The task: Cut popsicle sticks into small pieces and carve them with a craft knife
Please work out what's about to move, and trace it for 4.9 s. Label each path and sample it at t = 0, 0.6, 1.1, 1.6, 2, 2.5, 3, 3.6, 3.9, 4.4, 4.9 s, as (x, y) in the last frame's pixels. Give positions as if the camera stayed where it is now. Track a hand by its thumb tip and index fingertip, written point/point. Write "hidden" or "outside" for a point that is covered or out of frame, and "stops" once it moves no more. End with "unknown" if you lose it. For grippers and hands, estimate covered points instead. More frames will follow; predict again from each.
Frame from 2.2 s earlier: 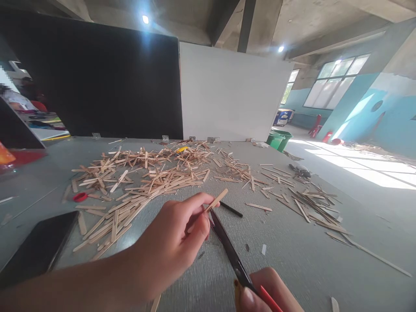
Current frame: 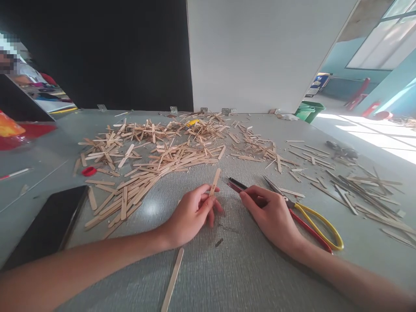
short wooden popsicle stick: (213, 189) (214, 185) (218, 188) (224, 198) (225, 198) (224, 199) (223, 202) (223, 204) stops
dark purple craft knife: (250, 196) (254, 194) (257, 207) (268, 233) (268, 234) (264, 234) (260, 231) (261, 226) (263, 221) (261, 221) (262, 240)
left hand: (220, 195)/(222, 196) (220, 192)/(221, 201) (221, 193)/(222, 208) (225, 205)/(224, 222) (225, 206)/(223, 223) (225, 204)/(215, 224) (224, 207)/(213, 229) (223, 210)/(218, 229) (223, 209)/(222, 230) (224, 210)/(222, 232) (226, 209)/(223, 229)
right hand: (241, 194)/(242, 205) (247, 194)/(252, 194) (238, 207)/(245, 224) (240, 214)/(236, 212) (240, 213)/(236, 210) (237, 212)/(231, 213) (233, 215)/(229, 215) (232, 209)/(236, 222) (231, 206)/(235, 217) (229, 204)/(234, 217) (229, 210)/(233, 224)

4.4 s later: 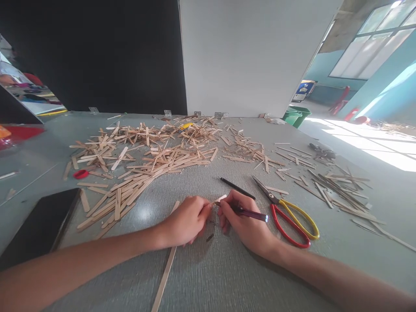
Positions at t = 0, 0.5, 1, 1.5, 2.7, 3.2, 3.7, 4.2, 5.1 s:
short wooden popsicle stick: (216, 202) (216, 202) (219, 200) (217, 201) (210, 195) (213, 193) stops
dark purple craft knife: (244, 212) (243, 227) (245, 237) (248, 240) (231, 230) (231, 218) (232, 217) (233, 218) (240, 207)
left hand: (214, 207)/(213, 228) (216, 206)/(214, 224) (221, 212)/(213, 231) (222, 211)/(212, 232) (217, 201)/(212, 224) (217, 201)/(217, 217) (217, 203)/(216, 220) (218, 205)/(213, 223) (214, 198)/(203, 221)
right hand: (219, 201)/(223, 212) (218, 206)/(222, 219) (222, 214)/(220, 218) (221, 212)/(220, 222) (223, 219)/(214, 219) (227, 212)/(217, 201) (226, 213)/(216, 204) (224, 214)/(214, 211) (235, 204)/(226, 193)

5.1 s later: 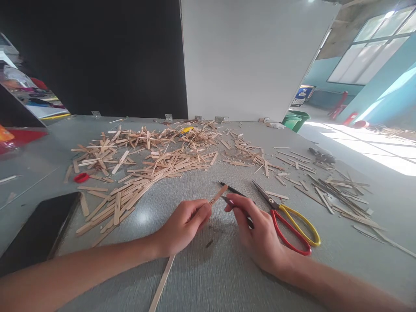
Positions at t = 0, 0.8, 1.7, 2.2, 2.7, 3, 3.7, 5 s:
short wooden popsicle stick: (214, 199) (223, 216) (219, 215) (220, 211) (207, 196) (209, 198) stops
dark purple craft knife: (240, 213) (248, 216) (241, 215) (245, 212) (234, 215) (234, 219) (235, 223) (236, 216)
left hand: (214, 204)/(203, 226) (207, 222)/(224, 221) (207, 217)/(214, 224) (216, 211)/(220, 213) (212, 203)/(210, 199) (212, 209)/(214, 199) (210, 213)/(215, 201) (216, 206)/(220, 202)
right hand: (235, 209)/(226, 198) (233, 212)/(233, 217) (228, 214)/(228, 221) (232, 208)/(230, 212) (231, 213)/(223, 193) (226, 217)/(218, 212) (224, 218)/(214, 216) (222, 212)/(219, 213)

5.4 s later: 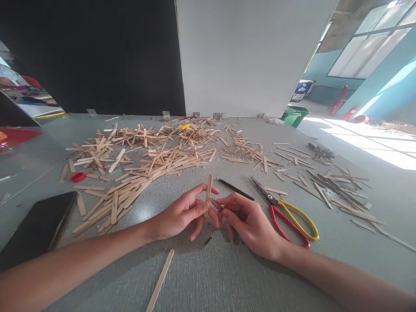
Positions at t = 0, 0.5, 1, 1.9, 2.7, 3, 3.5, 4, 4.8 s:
short wooden popsicle stick: (208, 196) (218, 207) (218, 206) (217, 210) (217, 208) (206, 191) (207, 193) (207, 195) (210, 196)
dark purple craft knife: (233, 213) (241, 203) (242, 201) (238, 205) (240, 203) (239, 200) (233, 214) (234, 216) (235, 211)
left hand: (213, 202)/(218, 197) (213, 211)/(219, 221) (216, 207)/(221, 205) (217, 213)/(210, 218) (214, 215)/(215, 216) (209, 198)/(212, 198) (209, 200)/(212, 194) (206, 204)/(212, 197) (210, 198)/(201, 204)
right hand: (220, 209)/(216, 211) (226, 203)/(223, 201) (227, 195)/(230, 206) (222, 204)/(229, 215) (223, 200)/(228, 210) (231, 198)/(222, 191) (225, 210)/(214, 197) (225, 211)/(214, 200) (228, 208)/(219, 195)

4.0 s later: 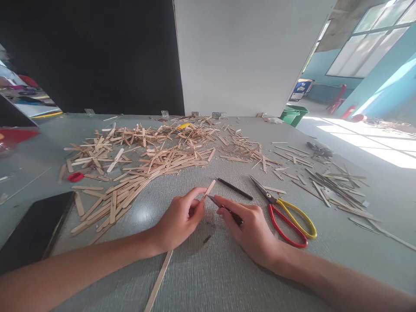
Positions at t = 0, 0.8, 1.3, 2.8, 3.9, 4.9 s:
short wooden popsicle stick: (206, 194) (209, 195) (206, 202) (209, 220) (204, 193) (204, 193)
dark purple craft knife: (233, 215) (234, 210) (231, 215) (231, 229) (239, 201) (232, 217)
left hand: (205, 204)/(211, 197) (208, 197)/(200, 204) (208, 194)/(203, 203) (201, 245)/(228, 202) (204, 201)/(209, 202) (206, 202)/(210, 193)
right hand: (224, 210)/(212, 199) (227, 207)/(217, 194) (219, 212)/(222, 223) (221, 225)/(207, 221) (232, 200)/(229, 203) (225, 213)/(212, 199)

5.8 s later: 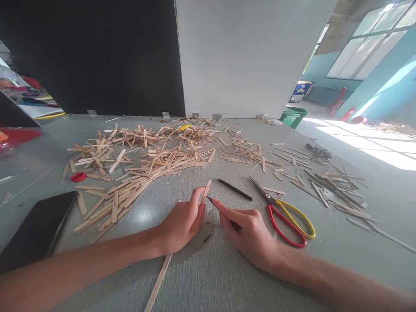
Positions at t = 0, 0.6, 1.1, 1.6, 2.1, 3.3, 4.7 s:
short wooden popsicle stick: (205, 195) (205, 196) (205, 195) (206, 195) (206, 195) (219, 211) (215, 208)
dark purple craft knife: (231, 221) (232, 221) (232, 219) (231, 220) (230, 218) (243, 201) (232, 203)
left hand: (205, 204)/(208, 194) (204, 206)/(209, 196) (204, 206)/(209, 193) (204, 207)/(210, 194) (205, 204)/(210, 195) (213, 212)/(218, 221) (208, 208)/(213, 212)
right hand: (223, 216)/(211, 201) (223, 215)/(210, 203) (222, 217)/(210, 204) (222, 214)/(209, 202) (221, 215)/(208, 203) (227, 204)/(224, 202) (218, 206)/(216, 209)

